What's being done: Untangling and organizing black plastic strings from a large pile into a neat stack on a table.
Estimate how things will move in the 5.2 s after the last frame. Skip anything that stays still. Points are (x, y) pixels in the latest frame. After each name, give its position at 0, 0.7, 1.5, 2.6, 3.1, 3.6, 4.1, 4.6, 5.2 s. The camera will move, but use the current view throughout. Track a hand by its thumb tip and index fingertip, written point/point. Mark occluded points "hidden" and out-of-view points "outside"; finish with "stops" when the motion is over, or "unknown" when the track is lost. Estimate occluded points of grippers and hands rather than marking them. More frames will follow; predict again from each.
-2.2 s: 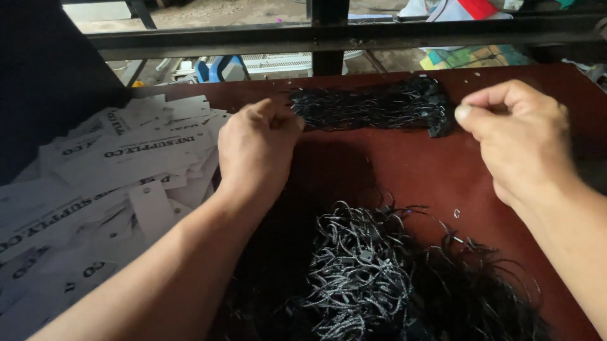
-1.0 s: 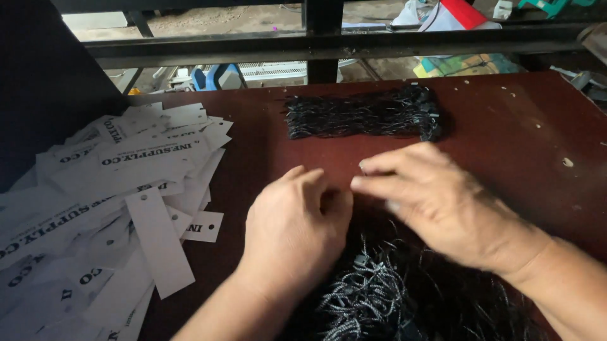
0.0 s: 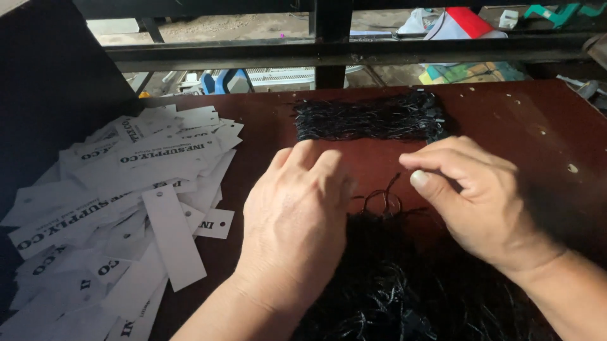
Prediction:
black plastic string: hidden (416, 184) (378, 109) hidden hidden hidden hidden hidden hidden
black plastic string: hidden hidden hidden hidden hidden (377, 186) (404, 173) (416, 173) (405, 165)
left hand: (345, 174)/(333, 191) (413, 205)/(407, 217) (298, 113)/(303, 112) (333, 206)/(316, 198) (342, 210)/(329, 205) (349, 206)/(341, 198) (401, 174)/(388, 157) (407, 188)/(406, 190) (347, 186)/(352, 199)
right hand: (414, 174)/(404, 161) (424, 165)/(425, 164) (454, 103)/(452, 106) (416, 179)/(404, 167) (405, 186)/(397, 172) (399, 189)/(395, 178) (406, 181)/(409, 170) (438, 151)/(441, 156) (473, 143)/(479, 136)

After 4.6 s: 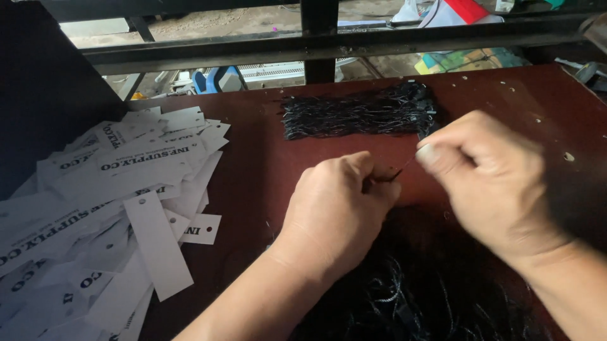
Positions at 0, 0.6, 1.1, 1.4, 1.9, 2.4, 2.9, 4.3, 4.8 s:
black plastic string: (401, 170) (390, 162) (388, 174) (397, 157) (408, 168) (414, 163) (413, 164) (425, 169) (367, 146)
left hand: (392, 186)/(392, 188) (330, 187)/(336, 200) (344, 178)/(323, 182) (399, 168)/(403, 178) (323, 229)/(345, 229) (311, 227)/(338, 206) (294, 233)/(329, 206) (440, 186)/(414, 205) (297, 148)/(290, 171)
right hand: (424, 146)/(427, 151) (461, 135)/(467, 128) (431, 164)/(437, 151) (419, 150)/(421, 132) (476, 113)/(484, 103) (494, 117)/(498, 112) (520, 116)/(530, 105) (441, 142)/(444, 126) (452, 142)/(453, 142)

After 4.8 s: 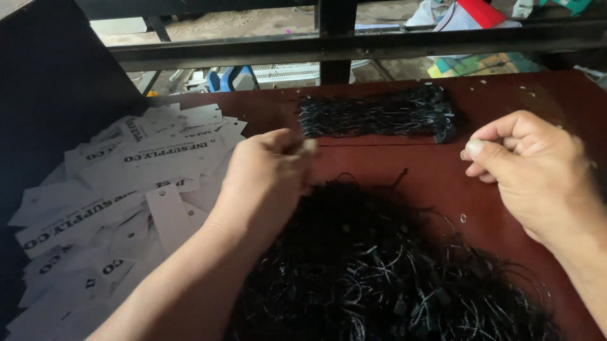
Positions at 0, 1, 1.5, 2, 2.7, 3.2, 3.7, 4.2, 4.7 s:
black plastic string: (387, 145) (377, 103) hidden hidden hidden hidden hidden hidden hidden
black plastic string: hidden hidden hidden hidden (401, 191) (407, 192) (408, 191) (406, 189) (378, 185)
left hand: (317, 145)/(310, 167) (301, 103)/(304, 107) (283, 108)/(300, 98) (350, 195)/(341, 195) (386, 168)/(370, 189) (398, 178)/(369, 211) (390, 179)/(360, 216) (385, 178)/(361, 215) (336, 152)/(349, 180)
right hand: (472, 144)/(474, 144) (457, 96)/(453, 98) (468, 98)/(467, 90) (417, 199)/(417, 208) (416, 197)/(418, 179) (416, 198)/(422, 198) (423, 196)/(408, 194) (421, 198)/(410, 187) (418, 195)/(420, 188)

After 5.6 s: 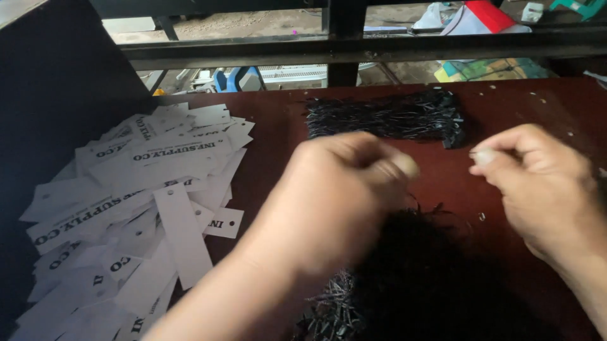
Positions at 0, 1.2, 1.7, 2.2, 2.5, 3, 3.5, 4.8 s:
black plastic string: (441, 166) (462, 188) (396, 152) (387, 148) (391, 147) (383, 147) stops
black plastic string: hidden hidden hidden hidden hidden hidden (385, 198) (384, 185)
left hand: (413, 165)/(412, 181) (446, 214)/(429, 222) (314, 148)/(309, 159) (316, 141)/(311, 139) (332, 130)/(324, 133) (343, 154)/(324, 160) (348, 194)/(342, 187) (342, 156)/(342, 167)
right hand: (484, 152)/(480, 149) (465, 164)/(467, 162) (471, 154)/(463, 157) (457, 143)/(458, 145) (469, 138)/(470, 137) (418, 164)/(403, 150) (401, 209)/(407, 214) (432, 196)/(423, 188)

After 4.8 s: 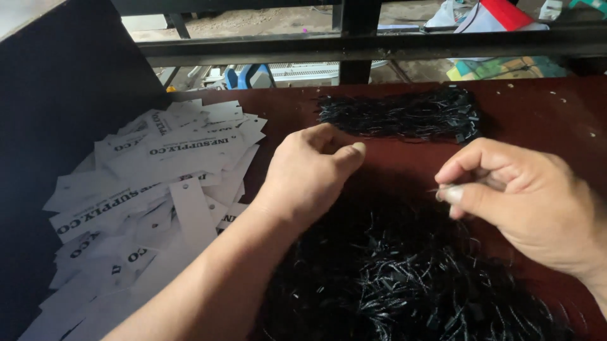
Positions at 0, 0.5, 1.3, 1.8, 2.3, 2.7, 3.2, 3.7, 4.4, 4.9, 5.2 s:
black plastic string: (400, 180) (459, 164) (404, 140) (403, 142) (400, 141) (400, 141) hidden hidden hidden hidden hidden
black plastic string: hidden hidden hidden hidden hidden hidden (443, 191) (458, 173) (449, 178) (475, 181) (479, 153)
left hand: (358, 151)/(358, 162) (452, 174)/(437, 196) (331, 135)/(317, 139) (322, 127)/(322, 126) (379, 195)/(344, 195) (370, 180)/(348, 191) (434, 184)/(430, 170) (440, 187)/(445, 174) (431, 172)/(425, 181) (457, 207)/(444, 219) (423, 160)/(411, 179)
right hand: (449, 193)/(440, 185) (477, 150)/(481, 140) (485, 139)/(482, 141) (491, 134)/(484, 140) (429, 211)/(440, 223) (446, 227)/(452, 237) (450, 199)/(432, 186) (444, 173)/(454, 166) (424, 194)/(434, 164) (471, 155)/(470, 146) (531, 130)/(532, 127)

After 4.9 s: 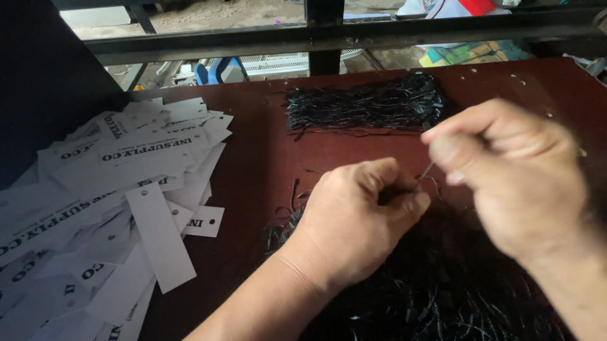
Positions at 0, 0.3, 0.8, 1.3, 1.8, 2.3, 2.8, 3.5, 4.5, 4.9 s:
black plastic string: (425, 173) (433, 142) (376, 130) (372, 129) (371, 134) stops
black plastic string: hidden hidden hidden hidden hidden hidden (401, 178) (396, 164) (442, 173) (443, 158)
left hand: (422, 198)/(409, 211) (387, 151)/(377, 171) (297, 130)/(282, 154) (301, 124)/(301, 131) (274, 118)/(277, 121) (351, 186)/(332, 197) (363, 175)/(353, 143) (386, 173)/(358, 199) (385, 242)/(374, 250) (467, 185)/(459, 184)
right hand: (434, 143)/(432, 135) (492, 114)/(493, 112) (470, 129)/(464, 128) (451, 117)/(449, 121) (466, 115)/(460, 112) (396, 198)/(402, 203) (426, 165)/(421, 162) (417, 160)/(420, 152) (511, 112)/(509, 118) (454, 144)/(460, 142)

